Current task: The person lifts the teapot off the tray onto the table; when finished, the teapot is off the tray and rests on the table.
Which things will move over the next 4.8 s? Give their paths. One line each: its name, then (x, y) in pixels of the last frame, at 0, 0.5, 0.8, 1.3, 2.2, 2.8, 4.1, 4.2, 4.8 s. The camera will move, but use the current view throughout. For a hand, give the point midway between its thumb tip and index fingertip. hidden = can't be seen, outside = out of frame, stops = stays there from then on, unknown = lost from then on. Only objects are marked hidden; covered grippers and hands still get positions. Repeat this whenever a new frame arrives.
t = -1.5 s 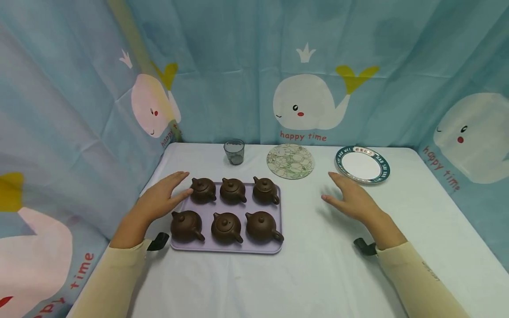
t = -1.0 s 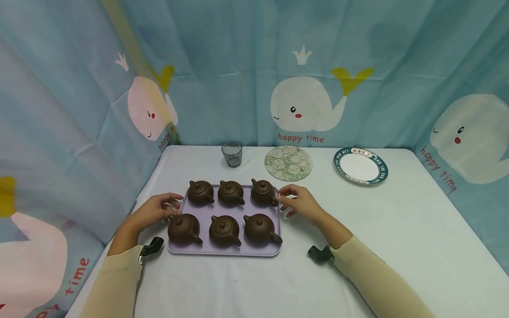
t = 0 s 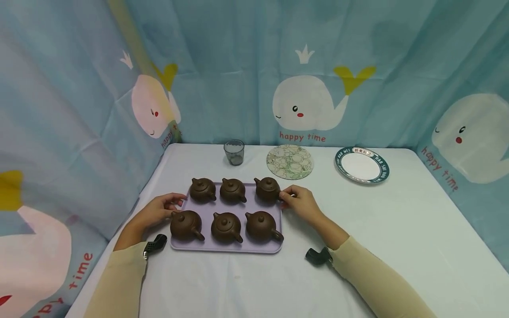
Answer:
brown clay teapot: (267, 190) (292, 187) (298, 189) stops
brown clay teapot: (261, 226) (261, 226) (261, 226) (261, 226) (261, 226) (261, 226) (323, 182) (330, 182) (336, 187)
right hand: (276, 195) (300, 196) (306, 198) (307, 199) (281, 226) (271, 240) (336, 198) (342, 197) (345, 199)

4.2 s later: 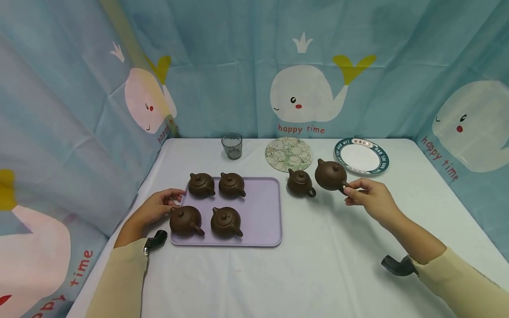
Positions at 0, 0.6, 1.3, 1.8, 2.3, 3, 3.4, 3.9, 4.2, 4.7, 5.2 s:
brown clay teapot: (226, 222) (226, 222) (226, 222) (226, 222) (226, 222) (226, 222) (225, 222) (235, 217) (251, 210) (279, 188) (318, 178)
right hand: (342, 191) (345, 192) (345, 190) (333, 188) (269, 214) (231, 234) (233, 233) (246, 225) (262, 218) (291, 197) (332, 185)

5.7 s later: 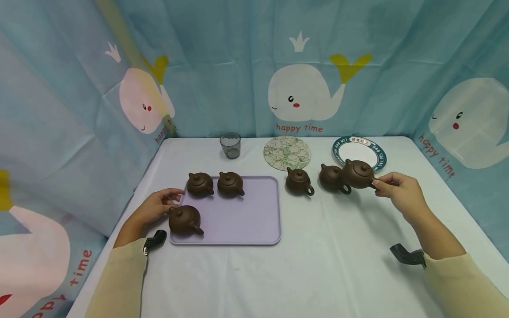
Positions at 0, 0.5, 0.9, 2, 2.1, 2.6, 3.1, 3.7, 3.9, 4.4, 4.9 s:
brown clay teapot: (358, 174) (377, 179) (376, 182) stops
brown clay teapot: (231, 184) (231, 184) (231, 184) (231, 184) (231, 184) (231, 184) (231, 184) (230, 183) (230, 184) (229, 185) (243, 186)
right hand: (373, 182) (390, 188) (388, 190) (375, 174) (362, 170) (289, 169) (247, 182) (232, 190) (233, 191) (237, 190) (253, 193)

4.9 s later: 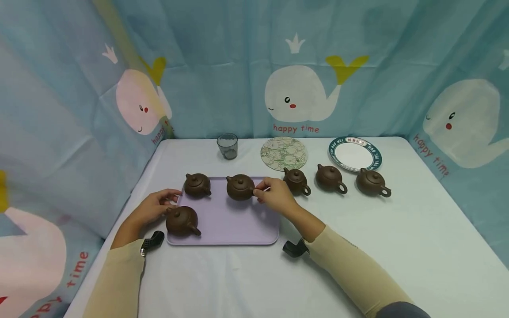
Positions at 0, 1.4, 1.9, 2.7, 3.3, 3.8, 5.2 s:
brown clay teapot: (240, 186) (297, 220) stops
right hand: (250, 193) (311, 229) (311, 232) (305, 218) (255, 212) (210, 227) (193, 228)

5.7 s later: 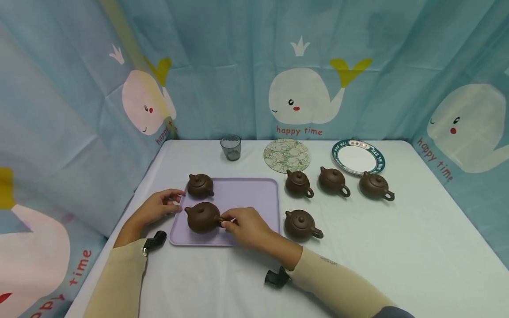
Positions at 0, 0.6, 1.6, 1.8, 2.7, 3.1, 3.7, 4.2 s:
brown clay teapot: (203, 217) (243, 207) (314, 199) (325, 201) (341, 219) stops
right hand: (215, 225) (256, 214) (331, 209) (343, 213) (358, 229) (358, 233) (343, 210) (280, 195)

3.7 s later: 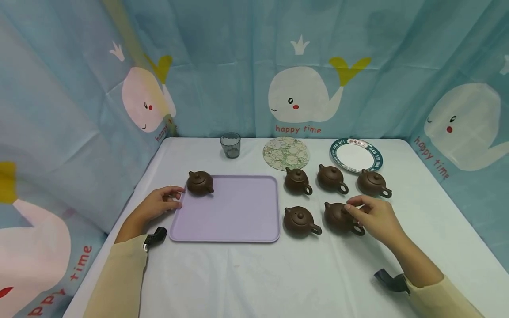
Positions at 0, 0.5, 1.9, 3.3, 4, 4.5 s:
brown clay teapot: (200, 183) (200, 183) (200, 183) (201, 179) (225, 172) (265, 174)
right hand: (342, 207) (279, 191) (203, 193) (206, 182) (234, 173) (276, 176)

